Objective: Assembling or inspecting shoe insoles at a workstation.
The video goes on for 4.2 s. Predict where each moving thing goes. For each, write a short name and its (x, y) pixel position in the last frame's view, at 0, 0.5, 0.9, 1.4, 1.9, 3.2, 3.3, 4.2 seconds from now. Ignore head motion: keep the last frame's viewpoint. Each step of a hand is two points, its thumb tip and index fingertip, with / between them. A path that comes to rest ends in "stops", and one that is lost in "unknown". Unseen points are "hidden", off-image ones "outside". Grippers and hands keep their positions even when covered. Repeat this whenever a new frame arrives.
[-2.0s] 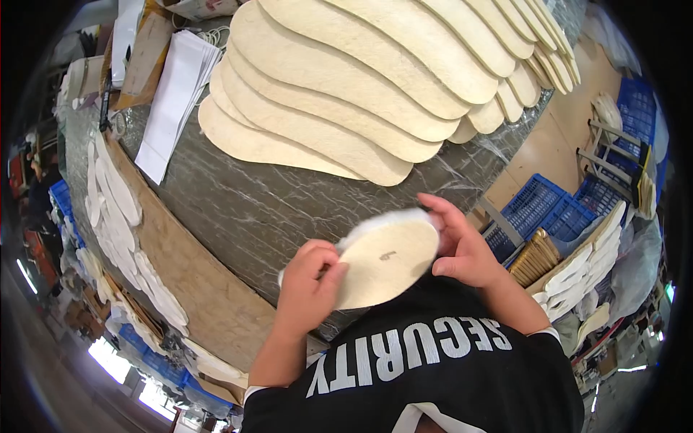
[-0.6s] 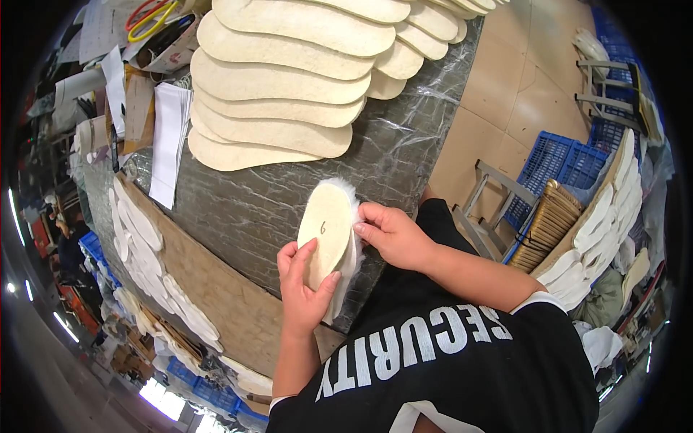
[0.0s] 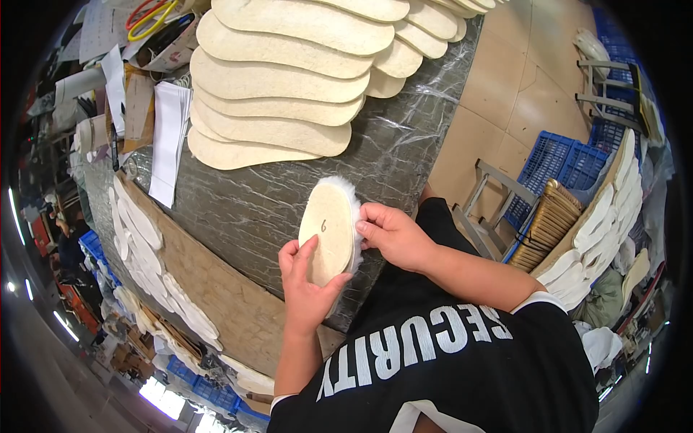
cream insole with white fleece lining: (329, 236) (332, 232) (332, 232) (331, 229) (333, 227) (352, 249) (352, 248) (338, 255)
left hand: (348, 279)/(316, 240) (360, 277)/(319, 235) (350, 272)/(317, 235) (352, 268)/(316, 231) (364, 270)/(317, 228) (342, 260)/(334, 256) (339, 258)/(331, 255) (328, 267)/(315, 255)
right hand: (353, 226)/(355, 235) (353, 226)/(354, 223) (351, 254)/(351, 243) (353, 245)/(360, 247) (354, 250)/(358, 246) (362, 212)/(349, 204) (362, 211)/(351, 206) (351, 251)/(325, 240)

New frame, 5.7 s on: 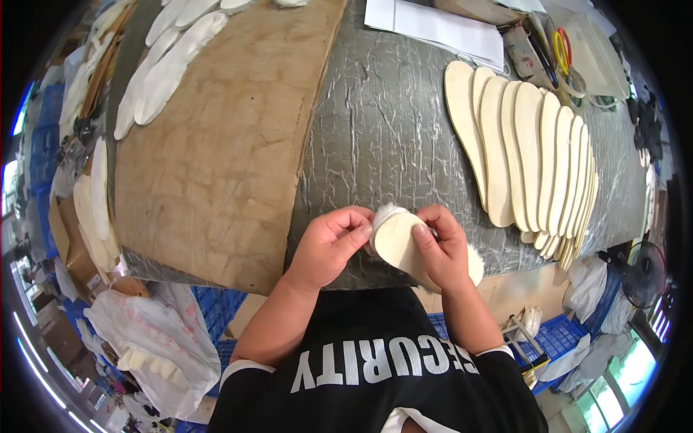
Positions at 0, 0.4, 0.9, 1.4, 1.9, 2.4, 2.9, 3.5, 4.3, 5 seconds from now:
cream insole with white fleece lining: (414, 247) (417, 247) (420, 245) (419, 249) (399, 262) (400, 274) (396, 281) (371, 284) (349, 287) (389, 279)
left hand: (366, 230)/(372, 236) (373, 229)/(376, 237) (378, 232)/(381, 237) (382, 240)/(380, 245) (358, 275)/(355, 277) (356, 282)/(350, 284) (350, 288)/(343, 288) (334, 294)/(326, 278) (302, 259)/(300, 255) (359, 298)/(325, 239)
right hand: (412, 228)/(413, 226) (415, 228)/(417, 224) (417, 223)/(416, 221) (413, 225)/(414, 222) (391, 263)/(399, 253) (367, 296)/(372, 284) (361, 297)/(371, 283) (361, 302)/(369, 271) (366, 297)/(367, 271) (390, 254)/(379, 270)

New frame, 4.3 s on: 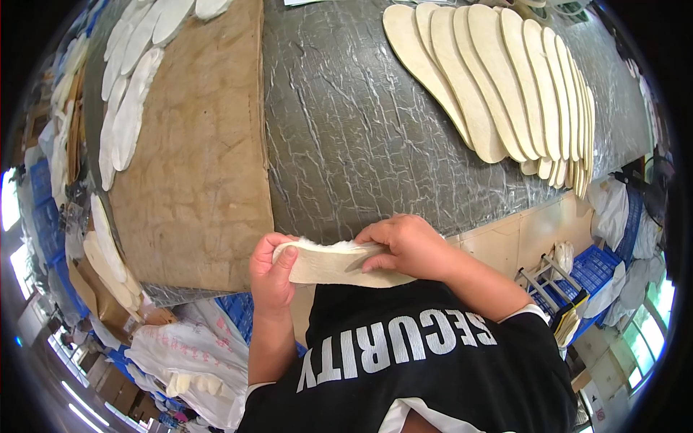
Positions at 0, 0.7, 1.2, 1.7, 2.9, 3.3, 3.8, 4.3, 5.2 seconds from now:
cream insole with white fleece lining: (344, 264) (380, 237) (392, 269) (382, 273) (385, 285) (382, 286) (370, 255) (392, 182) (112, 261)
left hand: (291, 248)/(290, 244) (348, 274)/(292, 223) (355, 286)/(352, 263) (385, 302)/(375, 276) (410, 327)/(398, 304) (407, 324)/(397, 313) (391, 285)/(380, 278) (368, 192)/(351, 183) (132, 159)/(135, 158)
right hand: (363, 271)/(360, 244) (377, 221)/(371, 240) (370, 273)/(363, 281) (364, 283)/(353, 289) (352, 302)/(352, 302) (353, 300)/(354, 298) (416, 288)/(401, 274) (396, 197)/(404, 146) (355, 202)/(349, 190)

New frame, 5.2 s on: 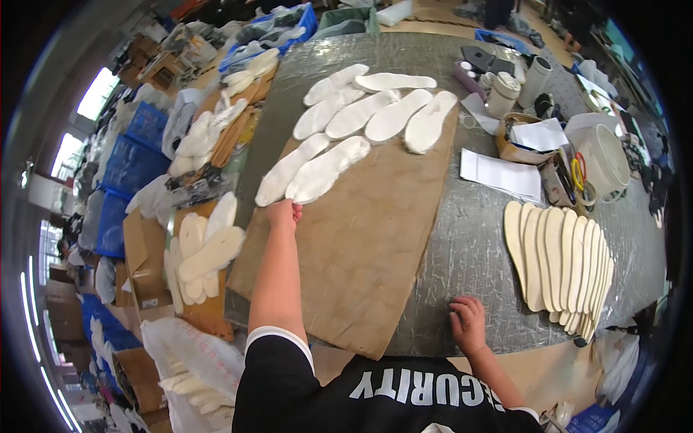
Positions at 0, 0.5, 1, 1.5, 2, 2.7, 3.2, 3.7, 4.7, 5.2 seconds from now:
white fleece insole liner: (328, 170) (441, 273) (547, 322) (547, 322) (547, 322) (499, 330) (488, 328) (487, 328) (488, 324) (485, 308)
cream insole marked 6: hidden hidden hidden (585, 326) (618, 275) (489, 316) (485, 323) stops
left hand: (292, 199)/(295, 200) (449, 354)/(456, 351) (526, 309)/(534, 303) (581, 324)/(592, 312) (612, 257)/(610, 269) (468, 330)/(491, 303) (462, 331)/(487, 311) (460, 330)/(483, 312) (456, 336)/(483, 314) (465, 335)/(485, 307)
right hand: (452, 316)/(453, 308) (463, 306)/(467, 289) (563, 322)/(576, 310) (584, 330)/(589, 321) (591, 328)/(597, 321) (499, 339)/(494, 328) (499, 338)/(494, 327) (501, 337)/(495, 326) (496, 342)/(507, 327) (484, 348)/(501, 313)

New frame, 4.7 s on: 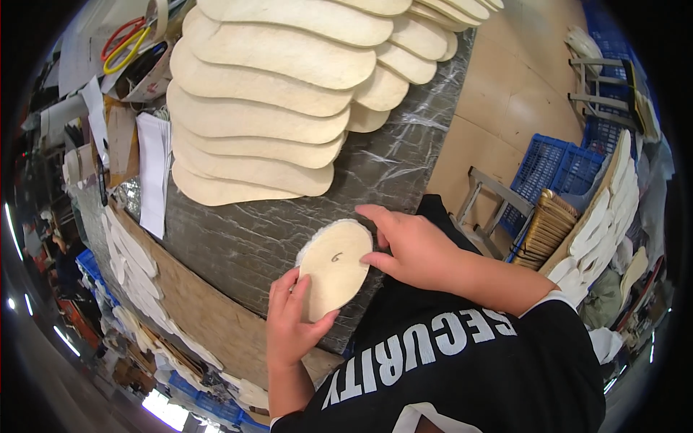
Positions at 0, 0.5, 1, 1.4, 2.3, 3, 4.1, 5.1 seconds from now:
white fleece insole liner: (328, 273) (304, 266) (305, 267) (303, 270) (279, 289) (260, 310) (255, 315) (270, 309)
cream insole marked 6: (330, 274) (322, 285) (325, 283) (320, 289) (305, 293) (301, 297) (294, 304) (299, 308)
left hand: (330, 315)/(309, 277) (329, 314)/(295, 280) (298, 300)/(293, 300) (298, 294)/(295, 293) (262, 312)/(268, 304) (274, 307)/(278, 303) (269, 319)/(275, 315) (292, 324)/(281, 308)
right hand: (369, 258)/(360, 214) (373, 275)/(317, 248) (381, 285)/(318, 241) (368, 296)/(303, 260) (289, 308)/(284, 302) (286, 290)/(286, 283) (286, 286)/(286, 278) (296, 311)/(283, 308)

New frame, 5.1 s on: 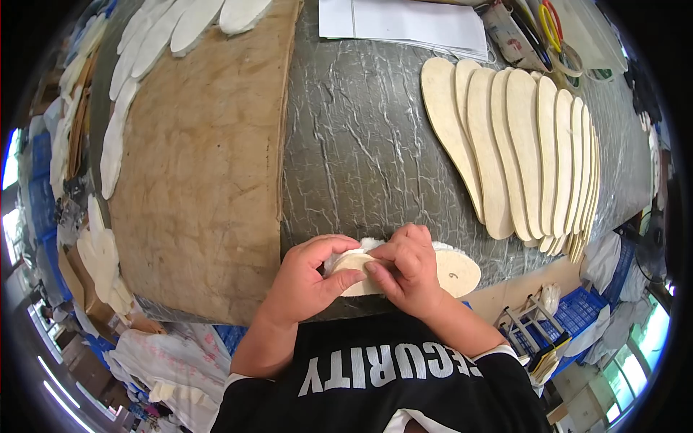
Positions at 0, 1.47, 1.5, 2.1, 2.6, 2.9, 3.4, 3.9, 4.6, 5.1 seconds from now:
white fleece insole liner: (381, 249) (385, 289) (385, 290) (399, 310) (384, 294) (371, 290) (390, 301) (387, 250) (321, 276) (95, 237)
cream insole marked 6: (395, 274) (389, 276) (391, 273) (405, 299) (390, 276) (378, 271) (392, 281) hidden hidden (97, 224)
left hand: (361, 277)/(356, 249) (331, 264)/(328, 226) (326, 273)/(325, 218) (374, 297)/(372, 265) (339, 258)/(333, 251) (326, 254)/(321, 248) (362, 272)/(349, 252) (370, 275)/(386, 220) (303, 306)/(296, 269) (111, 230)/(107, 228)
right hand: (368, 266)/(375, 257) (384, 250)/(381, 258) (389, 243)/(384, 256) (367, 280)/(357, 291) (414, 307)/(389, 285) (398, 310)/(398, 278) (399, 292)/(403, 282) (386, 291)/(399, 229) (441, 258)/(444, 237) (409, 258)/(408, 248)

